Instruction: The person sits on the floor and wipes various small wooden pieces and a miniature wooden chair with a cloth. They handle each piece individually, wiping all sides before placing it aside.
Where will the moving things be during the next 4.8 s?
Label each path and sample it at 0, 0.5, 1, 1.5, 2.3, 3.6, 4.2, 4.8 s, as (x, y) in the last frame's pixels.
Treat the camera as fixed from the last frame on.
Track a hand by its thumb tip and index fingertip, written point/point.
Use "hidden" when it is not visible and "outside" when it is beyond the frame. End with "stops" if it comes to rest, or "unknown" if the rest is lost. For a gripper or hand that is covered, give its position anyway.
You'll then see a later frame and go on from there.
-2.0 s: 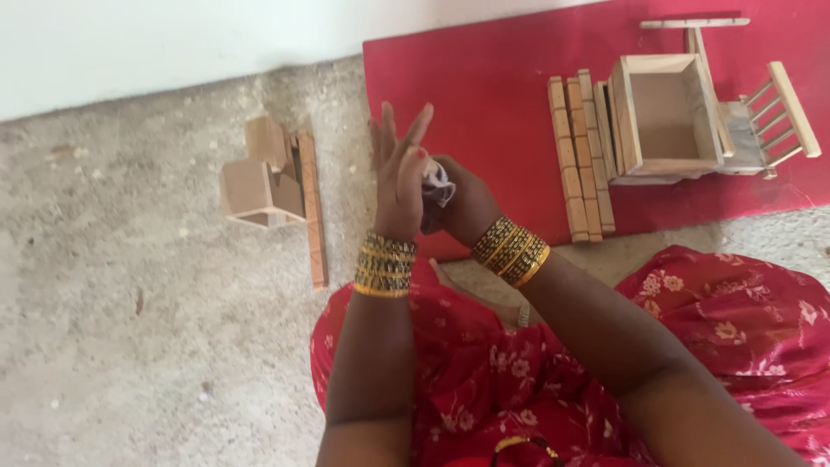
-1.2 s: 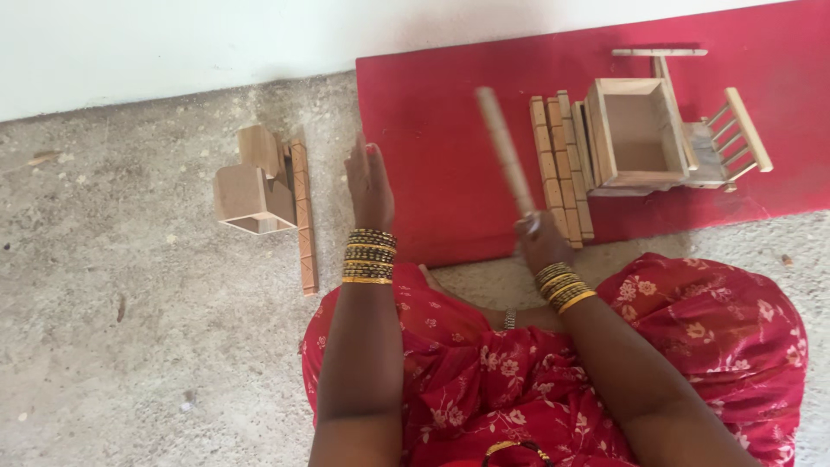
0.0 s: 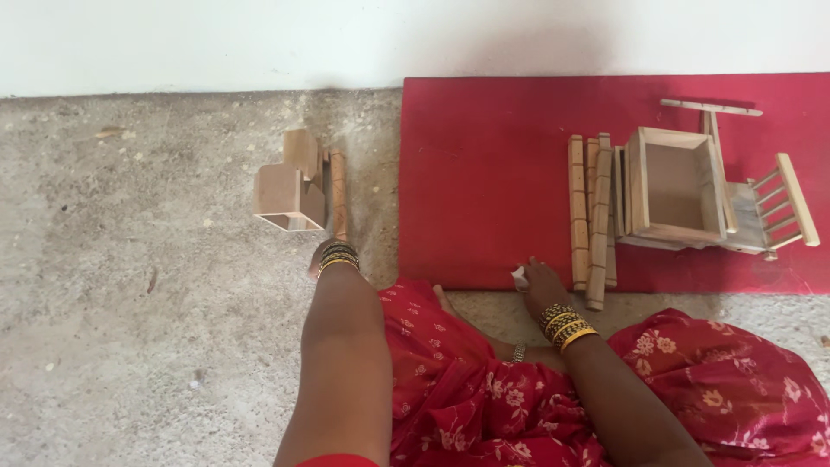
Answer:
small grey-white cloth: (520, 276) (522, 270) (483, 248) (528, 242) (511, 264) (507, 278) (492, 274) (486, 272)
orange-brown grooved wooden stick: (340, 208) (424, 186) (463, 232) (475, 222) (463, 225) (445, 238) stops
left hand: (349, 250)/(340, 254) (376, 202)/(369, 191) (451, 196)/(441, 193) (411, 166)/(433, 169) (387, 158)/(414, 161) (411, 159)/(427, 164) (429, 165)/(442, 165) (445, 181)/(471, 192)
right hand: (523, 280)/(520, 259) (519, 266)/(521, 254) (474, 219)/(462, 233) (508, 241)/(518, 242) (480, 267)/(491, 264) (477, 278)/(490, 277) (463, 278)/(470, 271) (448, 280)/(451, 271)

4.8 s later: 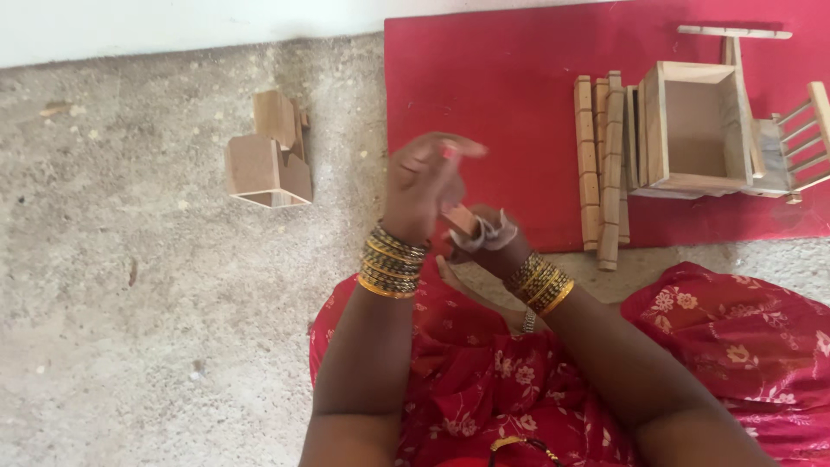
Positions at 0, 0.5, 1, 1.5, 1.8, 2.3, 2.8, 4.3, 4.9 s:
small grey-white cloth: (488, 233) (563, 214) (555, 211) (534, 224) (525, 224) (559, 207) (458, 168) (508, 186) (513, 180)
orange-brown grooved wooden stick: (458, 217) (527, 143) (559, 152) (566, 167) stops
wooden toy truck cab: (270, 157) (270, 157) (270, 157) (269, 152) (310, 140) (472, 192) (467, 203) (464, 202) (471, 203)
left hand: (442, 142)/(471, 153) (377, 115)/(365, 106) (289, 134)/(239, 161) (246, 148)/(259, 154) (289, 120)/(281, 119) (437, 160)/(445, 156) (400, 169)/(450, 171) (449, 183)/(434, 185) (456, 185)/(446, 184)
right hand: (449, 245)/(451, 235) (544, 210)/(557, 203) (551, 214)/(550, 201) (526, 228)/(533, 206) (518, 235)/(530, 208) (547, 185)/(548, 194) (445, 194)/(451, 151) (504, 189)/(520, 165) (512, 174)/(500, 169)

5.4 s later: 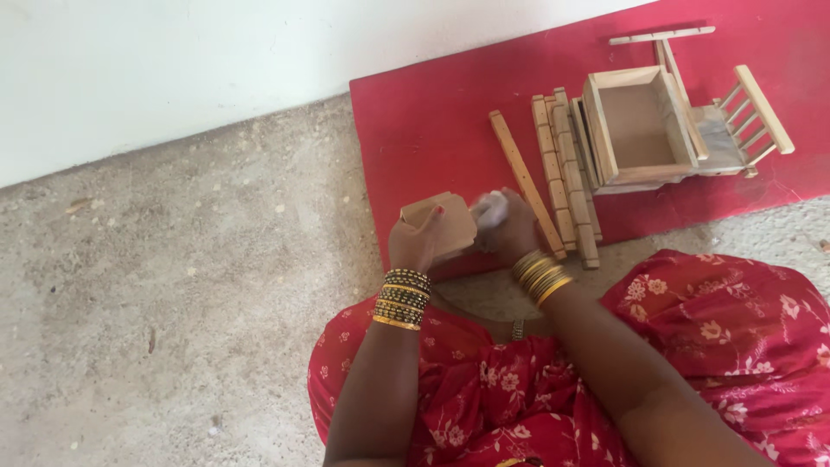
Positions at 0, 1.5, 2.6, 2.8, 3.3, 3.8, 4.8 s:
small grey-white cloth: (489, 213) (518, 214) (515, 222) (516, 211) (497, 232) (506, 215) (512, 215)
left hand: (440, 209)/(430, 208) (470, 233)/(452, 227) (466, 225)/(453, 218) stops
right hand: (484, 215)/(491, 190) (468, 262)/(459, 227) (519, 227)/(519, 215) (469, 261)/(486, 212) (491, 246)/(487, 212) (495, 251)/(488, 215) (535, 223)/(527, 195)

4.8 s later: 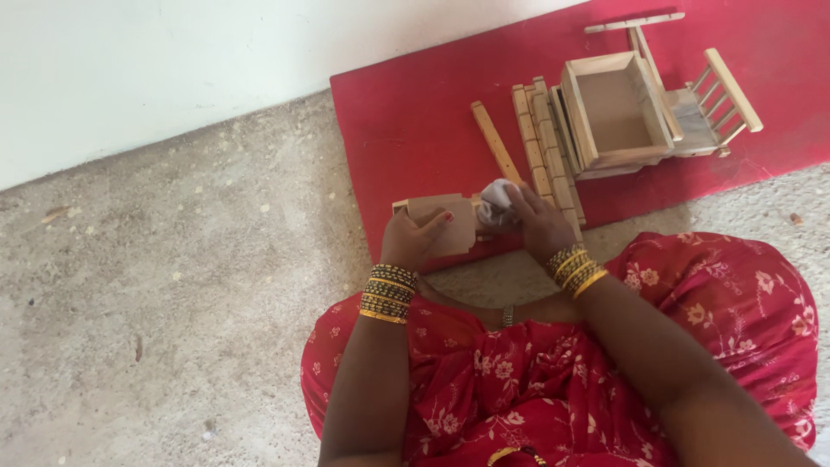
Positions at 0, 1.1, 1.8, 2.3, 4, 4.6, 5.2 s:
small grey-white cloth: (498, 205) (523, 209) (499, 211) (507, 230) (510, 228) (456, 240) (581, 171)
orange-brown grooved wooden stick: (507, 166) (507, 166) (507, 166) (507, 166) (507, 166) (507, 166) (493, 178)
wooden toy truck cab: (444, 224) (450, 227) (445, 218) (324, 184) (255, 237) stops
left hand: (448, 216)/(436, 211) (465, 227)/(455, 213) (450, 202)/(445, 198) (306, 174)/(313, 172) (424, 197)/(427, 206) (461, 246)/(467, 234) (525, 243)/(494, 231)
right hand: (520, 213)/(512, 185) (467, 237)/(465, 202) (503, 219)/(505, 190) (525, 233)/(513, 198) (535, 210)/(508, 206) (469, 276)/(465, 236) (585, 174)/(583, 162)

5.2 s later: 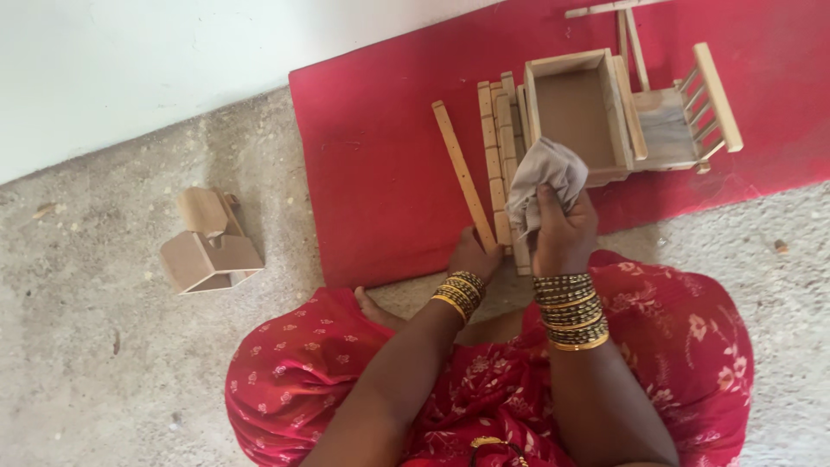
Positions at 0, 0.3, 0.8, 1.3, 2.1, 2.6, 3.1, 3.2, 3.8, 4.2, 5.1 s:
small grey-white cloth: (545, 182) (554, 178) (558, 176) (499, 208) (430, 212) (461, 211) (478, 215) (458, 213) (443, 226) (473, 217) (380, 234)
orange-brown grooved wooden stick: (466, 178) (469, 175) (394, 188) (395, 224) (376, 230) (378, 233) (384, 240) (377, 243) (360, 266) (390, 200) (299, 201)
left hand: (501, 244)/(473, 228) (487, 251)/(461, 227) (356, 200)/(351, 196) (302, 202)/(323, 196) (339, 217)/(329, 192) (341, 190)/(339, 179) (317, 185)/(337, 177) (344, 190)/(363, 175) (366, 199)/(395, 192) (350, 195)/(376, 171) (388, 162)/(370, 149)
right hand: (549, 185)/(549, 171) (558, 180)/(560, 167) (561, 177)/(562, 163) (494, 209)/(490, 206) (424, 250)/(425, 233) (438, 230)/(451, 218) (452, 229)/(463, 217) (441, 235)/(452, 219) (416, 248)/(429, 228) (444, 238)/(459, 222) (366, 229)/(374, 231)

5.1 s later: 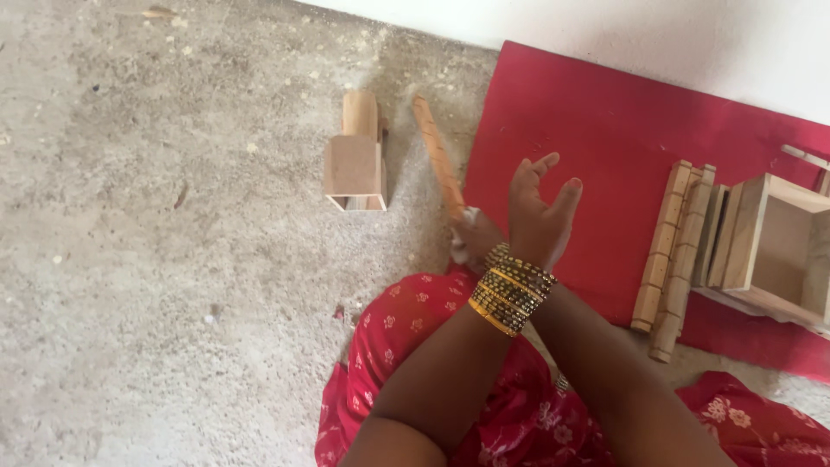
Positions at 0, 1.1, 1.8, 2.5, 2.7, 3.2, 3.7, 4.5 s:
small grey-white cloth: (464, 231) (628, 284) (575, 269) (542, 270) (511, 253) (521, 257) (545, 275) (462, 213)
pale grooved wooden stick: (683, 265) (672, 242) (521, 234) (517, 240) (528, 251) (501, 246) (517, 209) (409, 176)
orange-brown grooved wooden stick: (441, 163) (405, 171) stops
left hand: (575, 182)/(552, 159) (504, 190)/(500, 176) (465, 152)/(481, 146) (479, 172)/(491, 152) (511, 223)/(541, 211) (481, 165)/(511, 162) (481, 157)/(486, 144) (542, 181)/(536, 164)
right hand: (455, 219)/(459, 225) (617, 276)/(644, 275) (554, 276)/(559, 260) (512, 270)/(529, 271) (486, 260)/(504, 247) (494, 268)/(514, 262) (515, 279)/(530, 283) (465, 225)/(467, 226)

